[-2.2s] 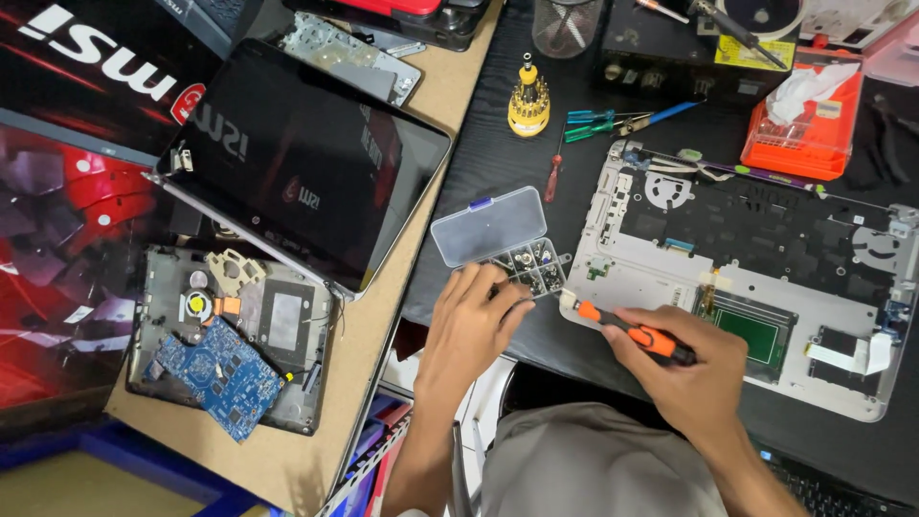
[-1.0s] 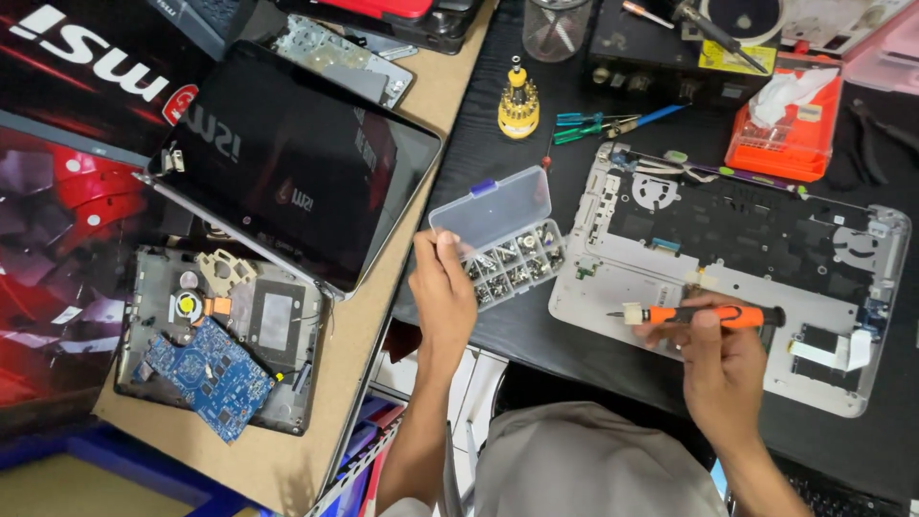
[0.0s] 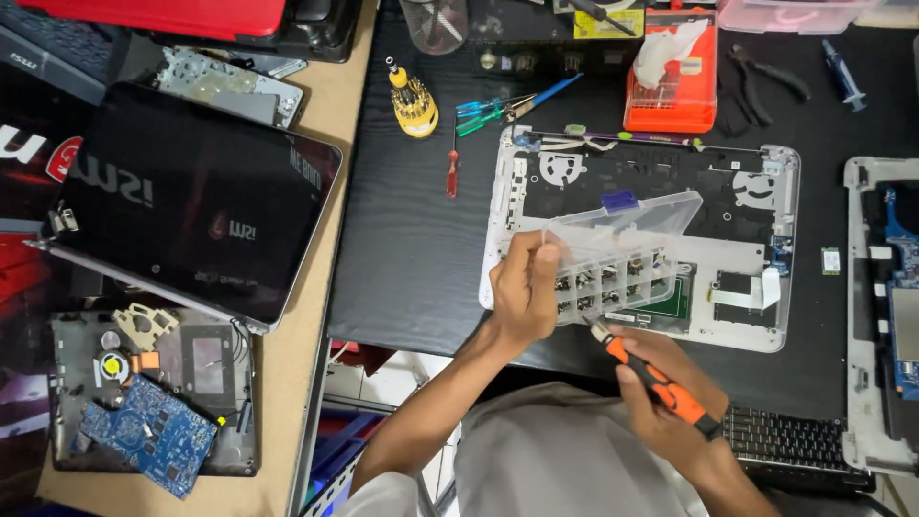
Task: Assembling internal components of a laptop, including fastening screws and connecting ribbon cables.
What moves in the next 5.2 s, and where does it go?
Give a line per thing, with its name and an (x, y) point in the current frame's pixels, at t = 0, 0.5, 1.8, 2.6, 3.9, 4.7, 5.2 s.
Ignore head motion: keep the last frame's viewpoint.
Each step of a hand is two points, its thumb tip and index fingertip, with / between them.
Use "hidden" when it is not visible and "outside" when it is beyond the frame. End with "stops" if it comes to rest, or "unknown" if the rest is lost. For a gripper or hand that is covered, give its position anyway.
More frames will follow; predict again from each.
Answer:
clear plastic screw organizer box: (615, 258) (620, 266) (592, 256) stops
orange and black screwdriver: (655, 379) (615, 381) (644, 336) (656, 312) (653, 312) (648, 317) (656, 319)
left hand: (546, 255)/(562, 254) (553, 263)/(564, 259) (536, 248)/(548, 240) (517, 252)/(516, 234) (562, 318)/(558, 317) (575, 323)/(577, 312) (563, 319)/(567, 300)
right hand: (623, 368)/(622, 345) (587, 367)/(590, 342) (619, 335)/(611, 319) (650, 319)/(651, 299) (647, 313)/(645, 304) (642, 316)/(640, 310) (647, 322)/(656, 308)

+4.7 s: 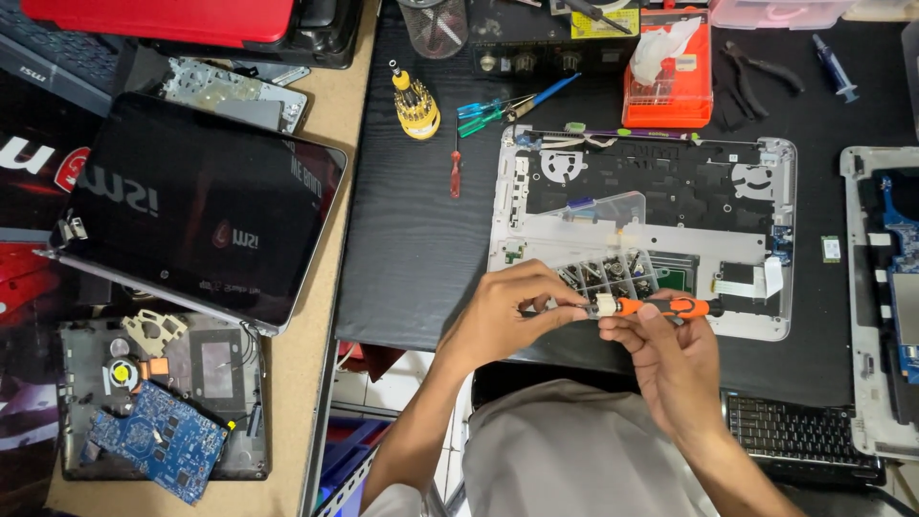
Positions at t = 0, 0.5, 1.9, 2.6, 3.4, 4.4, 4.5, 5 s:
orange and black screwdriver: (653, 307) (662, 309) (691, 336) (693, 338) (693, 344) stops
left hand: (582, 314)/(584, 303) (570, 311)/(573, 292) (598, 325)/(594, 314) (604, 327)/(598, 315) (605, 337)/(595, 327) (601, 339)/(599, 320) (603, 340)/(607, 322) (600, 334)/(599, 325)
right hand: (647, 307)/(645, 301) (653, 313)/(660, 299) (671, 334)/(693, 328) (671, 336)/(693, 331) (671, 346)/(695, 337) stops

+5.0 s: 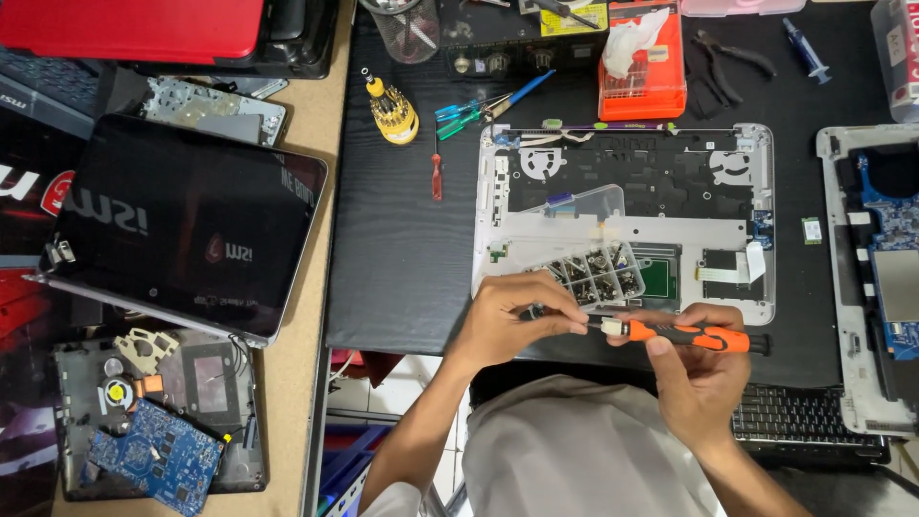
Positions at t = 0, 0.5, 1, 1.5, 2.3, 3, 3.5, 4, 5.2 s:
clear plastic screw organizer box: (576, 247) (576, 247) (576, 247) (576, 247) (576, 247) (576, 254) (457, 237) (401, 249) (399, 248)
orange and black screwdriver: (678, 335) (680, 336) (668, 323) (676, 332) (683, 351) (740, 299) (697, 299) (664, 294) (658, 296)
left hand: (583, 328)/(581, 319) (586, 328)/(583, 318) (587, 325)/(581, 314) (589, 327)/(584, 316) (589, 321)/(590, 313) (512, 236)/(518, 255) (385, 221)/(403, 243) (340, 238)/(354, 259) (587, 299)/(584, 284)
right hand: (657, 336)/(682, 325) (659, 336)/(684, 328) (657, 326)/(664, 314) (660, 332)/(677, 321) (651, 344)/(684, 336) (728, 293)/(722, 284) (680, 298)/(678, 290) (636, 294)/(640, 285) (634, 294)/(640, 283)

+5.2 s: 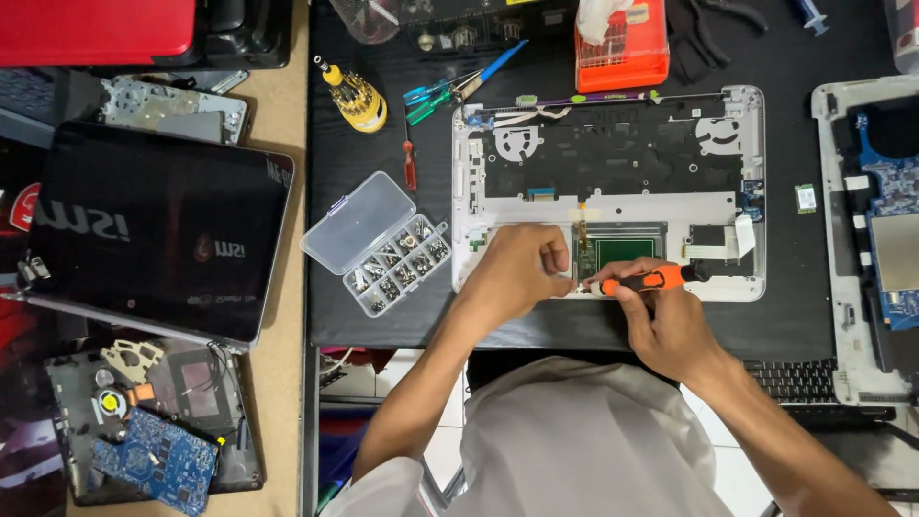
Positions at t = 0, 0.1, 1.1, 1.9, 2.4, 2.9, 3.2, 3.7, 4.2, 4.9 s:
orange and black screwdriver: (640, 281) (639, 281) (598, 290) (579, 295) (579, 294) (574, 283) hidden hidden hidden (571, 281)
left hand: (567, 288)/(563, 273) (566, 287)/(561, 273) (560, 289)/(557, 280) (561, 284)/(573, 287) (561, 282)/(568, 283) (555, 278)/(555, 294) (559, 277)/(558, 292) (562, 284)/(568, 285) stops
right hand: (615, 280)/(621, 268) (615, 281)/(621, 269) (570, 298)/(574, 283) (589, 312)/(579, 288) (625, 304)/(613, 321) (636, 307)/(564, 286) (652, 309)/(553, 283) (606, 307)/(581, 307) (593, 309)/(572, 301) (610, 305)/(595, 298)

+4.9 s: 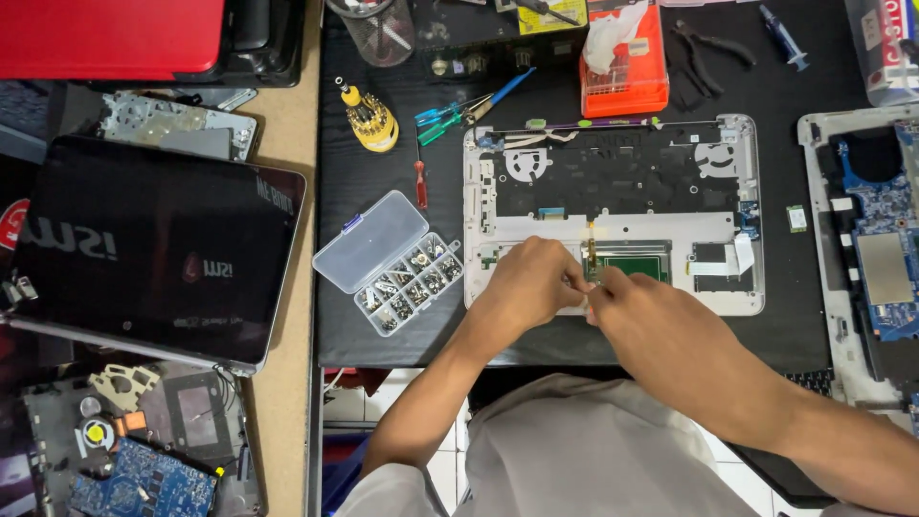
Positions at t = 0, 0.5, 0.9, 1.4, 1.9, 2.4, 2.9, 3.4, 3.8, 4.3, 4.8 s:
orange and black screwdriver: (592, 299) (596, 301) (599, 303) (604, 305) (610, 306) (603, 305) (600, 305) (606, 307) (627, 310) (696, 315) (721, 320)
right hand: (632, 321)/(615, 315) (632, 322)/(617, 318) (618, 322)/(595, 315) (653, 320)/(636, 335) (609, 312)/(640, 330) (618, 312)/(635, 340) (603, 318)/(623, 314) (608, 321)/(638, 319) (640, 320)/(657, 325) (697, 329)/(695, 314) (720, 340)/(717, 312)

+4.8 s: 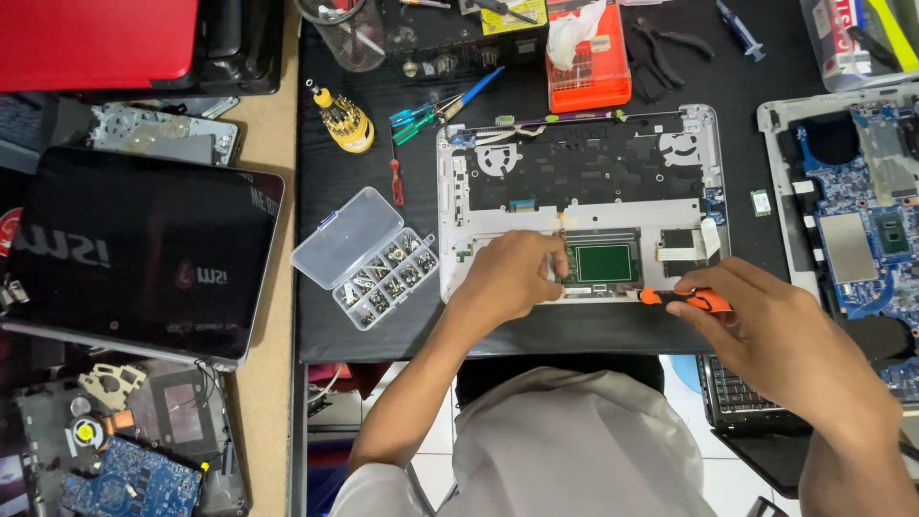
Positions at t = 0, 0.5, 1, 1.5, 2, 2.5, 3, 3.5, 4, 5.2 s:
orange and black screwdriver: (682, 299) (688, 298) (668, 296) (656, 295) (607, 294) (603, 298) (606, 296) stops
left hand: (561, 292)/(559, 282) (563, 293)/(557, 283) (557, 292)/(567, 291) (553, 282)/(588, 293) (549, 285)/(589, 299) (555, 289)/(586, 298) (552, 284)/(586, 295) (552, 292)/(571, 296) (541, 300)/(550, 308) (547, 287)/(550, 299)
right hand: (681, 318)/(679, 292) (686, 315)/(686, 289) (665, 312)/(666, 289) (652, 305)/(661, 291) (650, 298)/(633, 303) (686, 300)/(652, 327) (683, 299)/(642, 317) (641, 306)/(661, 320) (666, 292)/(633, 300) (605, 303)/(649, 310)

